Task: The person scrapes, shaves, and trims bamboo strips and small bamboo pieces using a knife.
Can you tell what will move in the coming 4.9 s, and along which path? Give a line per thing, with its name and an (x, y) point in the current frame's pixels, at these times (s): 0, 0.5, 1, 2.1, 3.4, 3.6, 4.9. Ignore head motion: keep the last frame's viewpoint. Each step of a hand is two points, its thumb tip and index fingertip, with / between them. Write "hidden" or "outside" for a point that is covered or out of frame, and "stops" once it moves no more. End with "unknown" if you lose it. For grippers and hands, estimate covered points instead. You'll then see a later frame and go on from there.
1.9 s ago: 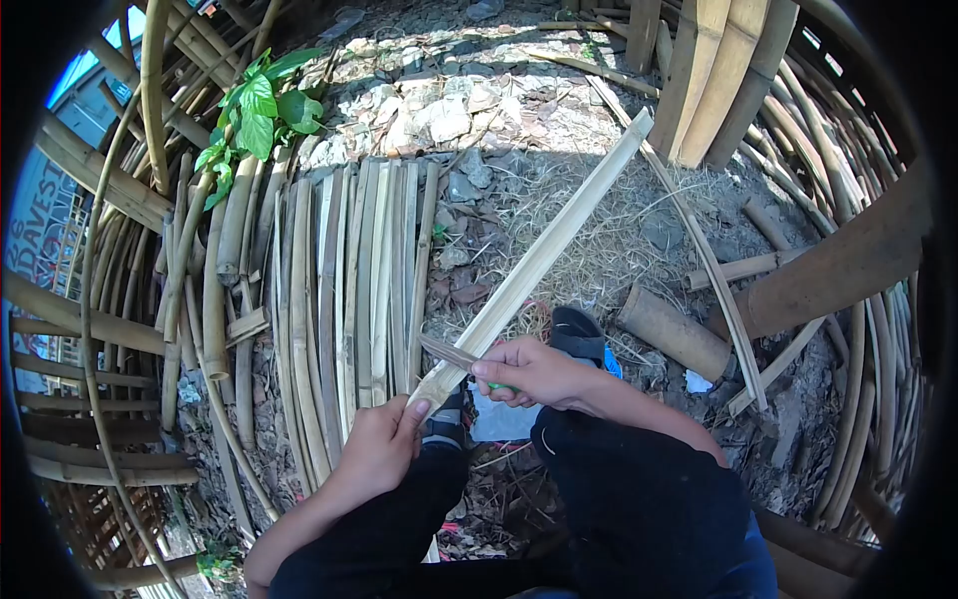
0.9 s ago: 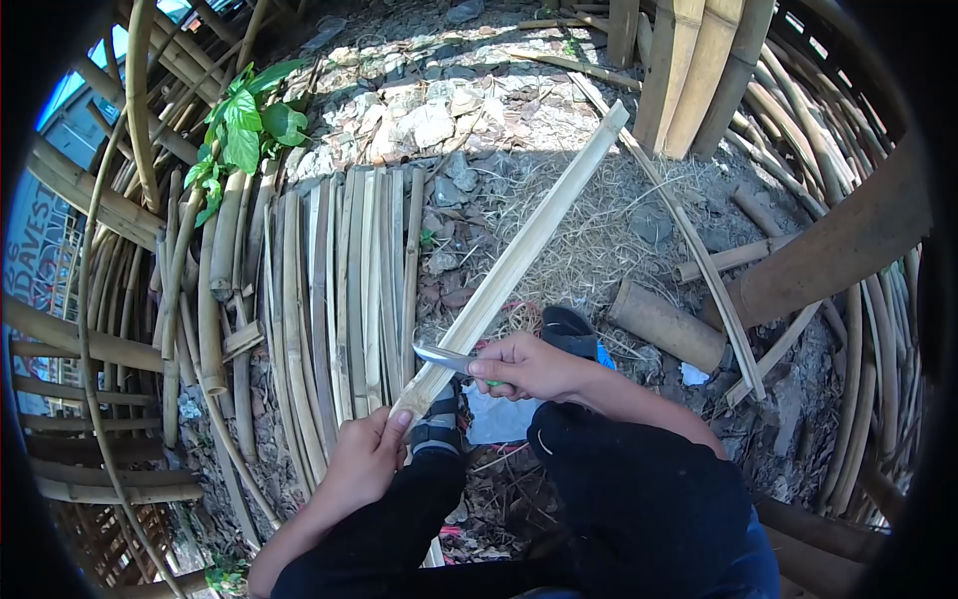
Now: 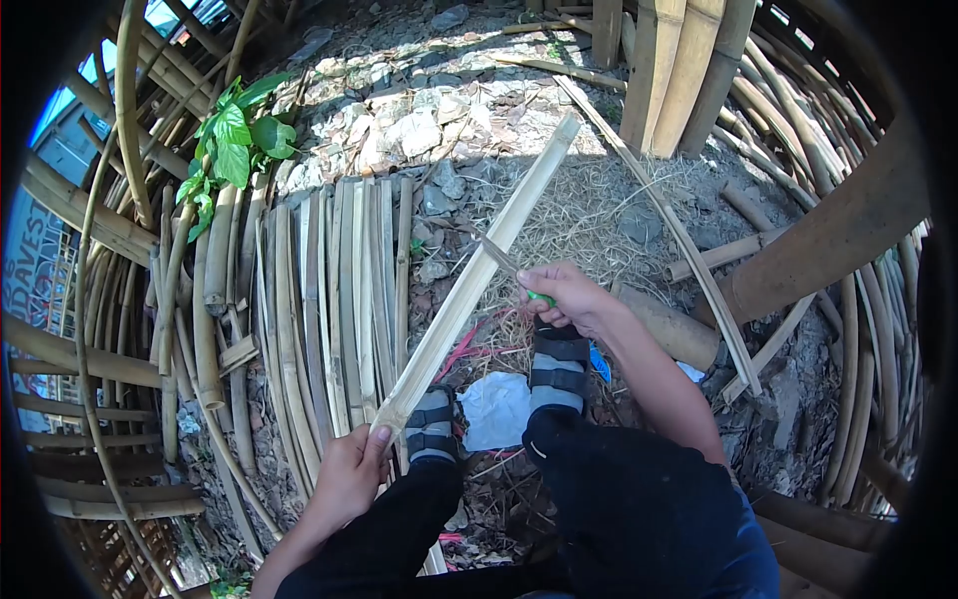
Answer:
long pale bamboo strip: (457, 308) (465, 312) (473, 320) (469, 317) (472, 327) stops
knife with green handle: (512, 271) (471, 333) (461, 358) (468, 345) (493, 310) (498, 303) (517, 307)
left hand: (383, 425)/(386, 456) (393, 428)/(390, 455) (402, 425)/(397, 451) (403, 424)/(395, 443) (402, 435)/(392, 458) stops
right hand: (518, 275)/(525, 300) (475, 334)/(490, 359) (462, 355)/(480, 382) (473, 343)/(487, 363) (496, 307)/(507, 334) (500, 302)/(510, 324) (521, 306)/(522, 332)

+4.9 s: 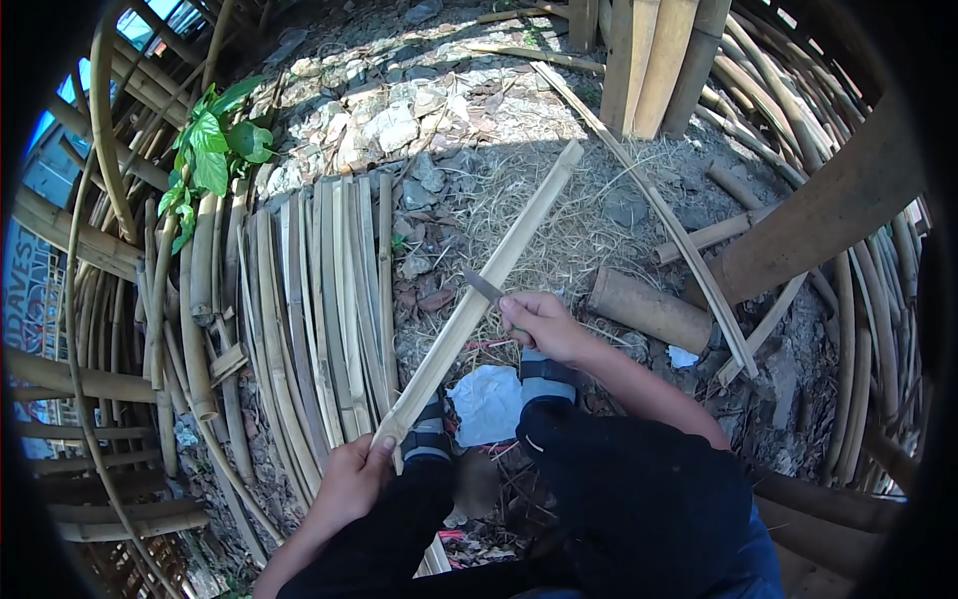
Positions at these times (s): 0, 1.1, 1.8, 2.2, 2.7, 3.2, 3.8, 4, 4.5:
long pale bamboo strip: (458, 326) (442, 322) (443, 326) (451, 325) (465, 332) (448, 303) stops
knife with green handle: (498, 299) (477, 300) (505, 264) (526, 244) (591, 210) (465, 360) (438, 370) (447, 357) (476, 312)
left hand: (390, 439)/(387, 465) (380, 433)/(382, 467) (383, 438)/(383, 466) (384, 441)/(385, 470) (385, 444)/(386, 478) (379, 419)/(391, 448) (381, 415)/(395, 450) unknown
right hand: (503, 298)/(506, 325) (480, 305)/(504, 314) (508, 268)/(527, 285) (530, 246)/(542, 261) (594, 201)/(585, 234) (460, 373)/(474, 355) (436, 382)/(462, 366) (444, 368)/(472, 353) (473, 320)/(501, 313)

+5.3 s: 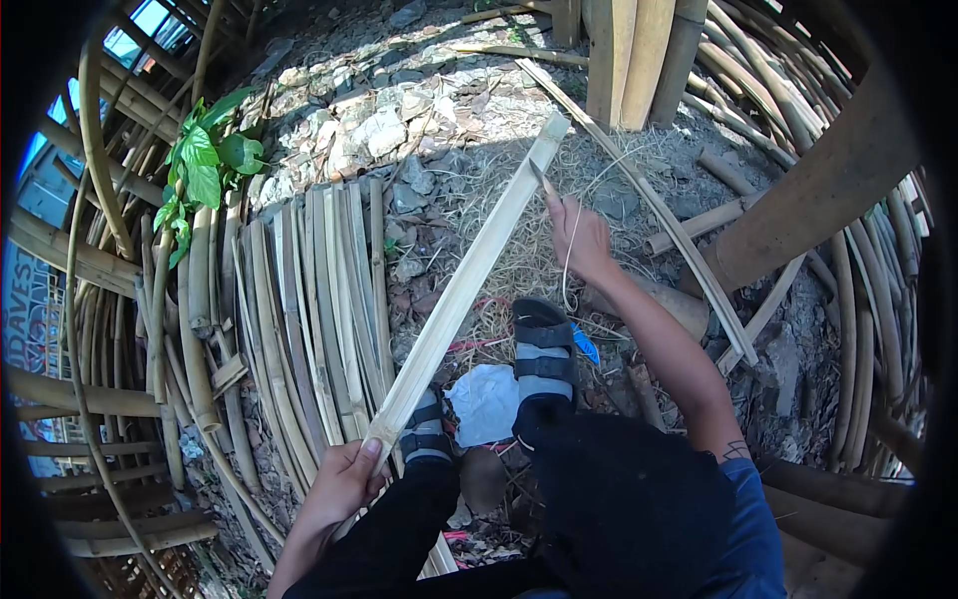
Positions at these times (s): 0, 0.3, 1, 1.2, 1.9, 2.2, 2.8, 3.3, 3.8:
long pale bamboo strip: (446, 317) (461, 315) (425, 271) (423, 276) stops
knife with green handle: (551, 193) (538, 228) (429, 347) (436, 300) (440, 314) (419, 372) (436, 350) (443, 341) (456, 313)
left hand: (373, 436)/(386, 472) (380, 435)/(392, 472) (359, 409)/(381, 450) (358, 412)/(376, 452) stops
right hand: (544, 202)/(562, 219) (546, 232)/(539, 259) (423, 367)/(457, 353) (443, 315)/(471, 315) (430, 336)/(459, 328) (422, 379)/(446, 364) (427, 361)/(462, 345) (438, 353)/(474, 336) (449, 332)/(482, 316)

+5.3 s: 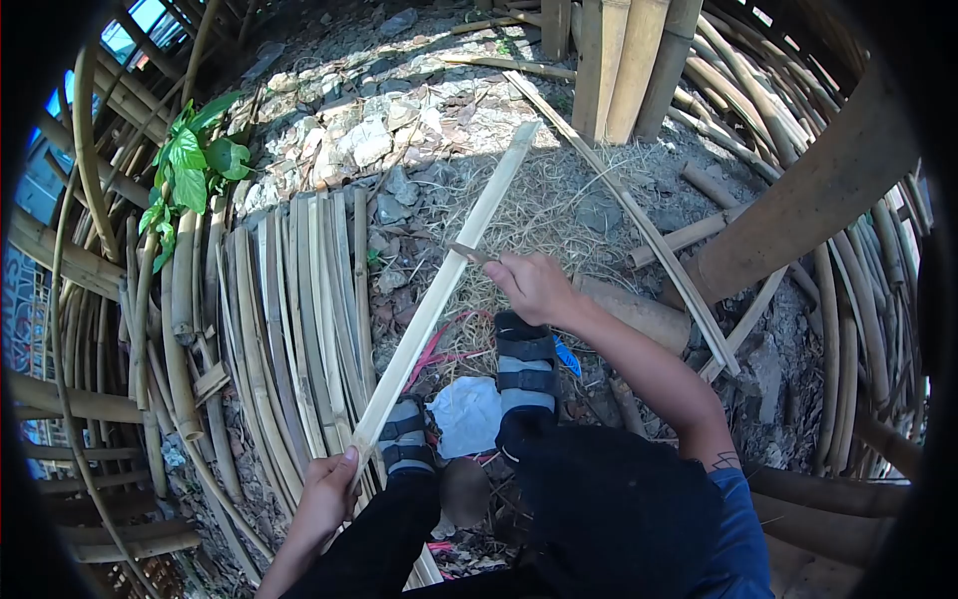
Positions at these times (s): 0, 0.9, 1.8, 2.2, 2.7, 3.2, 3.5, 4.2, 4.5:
knife with green handle: (484, 261) (514, 196) (544, 180) (605, 199) (402, 403) (411, 382) (453, 307) (420, 359) (421, 369)
left hand: (349, 444)/(358, 489) (345, 447)/(354, 489) (344, 463)/(352, 509) (344, 454)/(354, 497) (361, 426)/(373, 452) (358, 431)/(367, 461) (357, 436)/(368, 465) (361, 437)/(366, 467) (370, 439)/(372, 471)
right hand: (491, 263)/(507, 277) (521, 199)/(539, 218) (558, 184)/(566, 203) (602, 198)/(598, 226) (403, 403)/(414, 421) (412, 382)/(434, 410) (462, 301)/(474, 338) (426, 348)/(447, 379) (423, 369)/(449, 401)

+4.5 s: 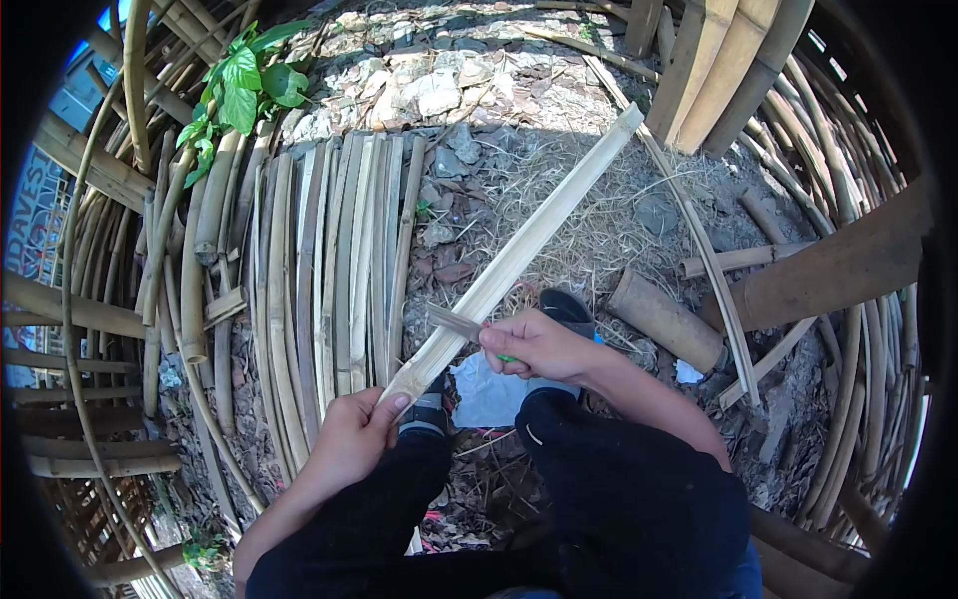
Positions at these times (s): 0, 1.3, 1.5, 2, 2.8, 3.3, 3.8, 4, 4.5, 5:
long pale bamboo strip: (495, 282) (475, 279) (473, 280) (484, 281) (483, 282) (485, 286) (488, 290) (489, 290) (489, 293) (465, 284)
knife with green handle: (476, 331) (484, 287) (539, 237) (487, 294) (490, 294) (508, 294) (515, 296) (518, 296) (540, 282) (528, 279)
left hand: (403, 396)/(396, 431) (388, 394)/(376, 413) (384, 396)/(370, 418) (391, 396)/(375, 413) (377, 398)/(368, 408) (374, 405)/(368, 408) (378, 408)/(373, 409) (379, 408)/(373, 408) (376, 407)/(370, 409) (370, 402)/(357, 416)
right hand: (480, 331)/(497, 370) (488, 285)/(497, 324) (542, 234)/(548, 273) (492, 291)/(507, 330) (499, 288)/(521, 335) (512, 283)/(528, 323) (519, 289)/(539, 322) (521, 288)/(543, 322) (544, 280)/(566, 306) (527, 280)/(543, 310)

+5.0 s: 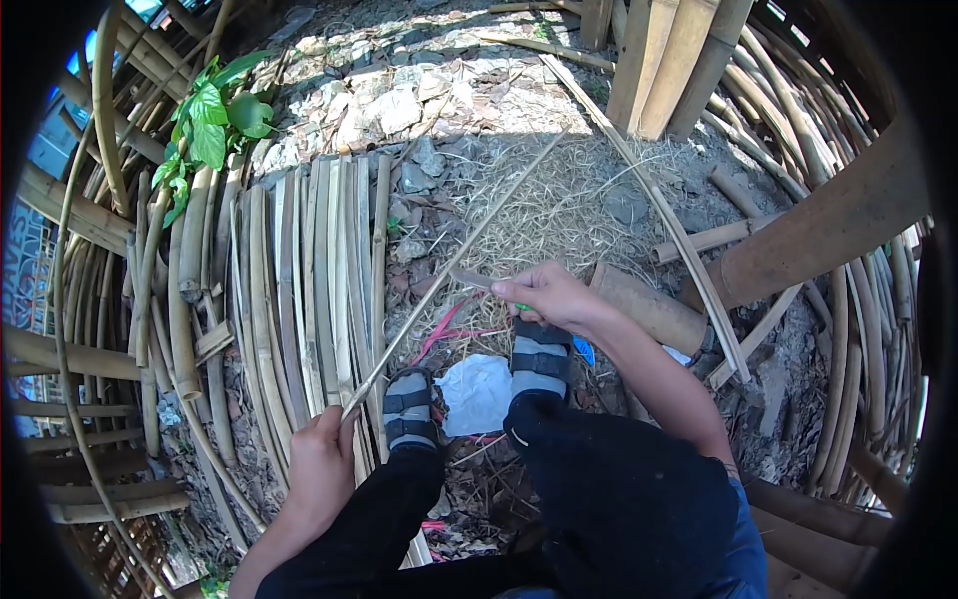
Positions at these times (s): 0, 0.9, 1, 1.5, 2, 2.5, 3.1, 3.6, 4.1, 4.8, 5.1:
long pale bamboo strip: (431, 297) (441, 312) (415, 287) (431, 293) (434, 273) (420, 272) (428, 278) (424, 274) (430, 277) (446, 292) (453, 298)
knife with green handle: (493, 285) (559, 226) (610, 210) (443, 332) (409, 348) (439, 280) (431, 305) (443, 288) (490, 222) (540, 204) (562, 190)
left hand: (352, 420)/(341, 434) (347, 428)/(338, 440) (335, 419)/(326, 436) (353, 413)/(343, 432) (359, 400)/(350, 421) (353, 398)/(344, 419) (353, 403)/(346, 415) (349, 409)/(341, 418) (352, 411)/(343, 420) (358, 421)/(348, 431) (361, 425)/(351, 435)
right hand: (491, 286)/(511, 314) (554, 224)/(558, 250) (612, 207)/(609, 233) (439, 345)/(469, 338) (412, 360)/(446, 346) (435, 309)/(470, 303) (431, 318)/(467, 318) (443, 300)/(476, 304) (492, 235)/(516, 251) (539, 199)/(560, 212) (561, 190)/(581, 206)

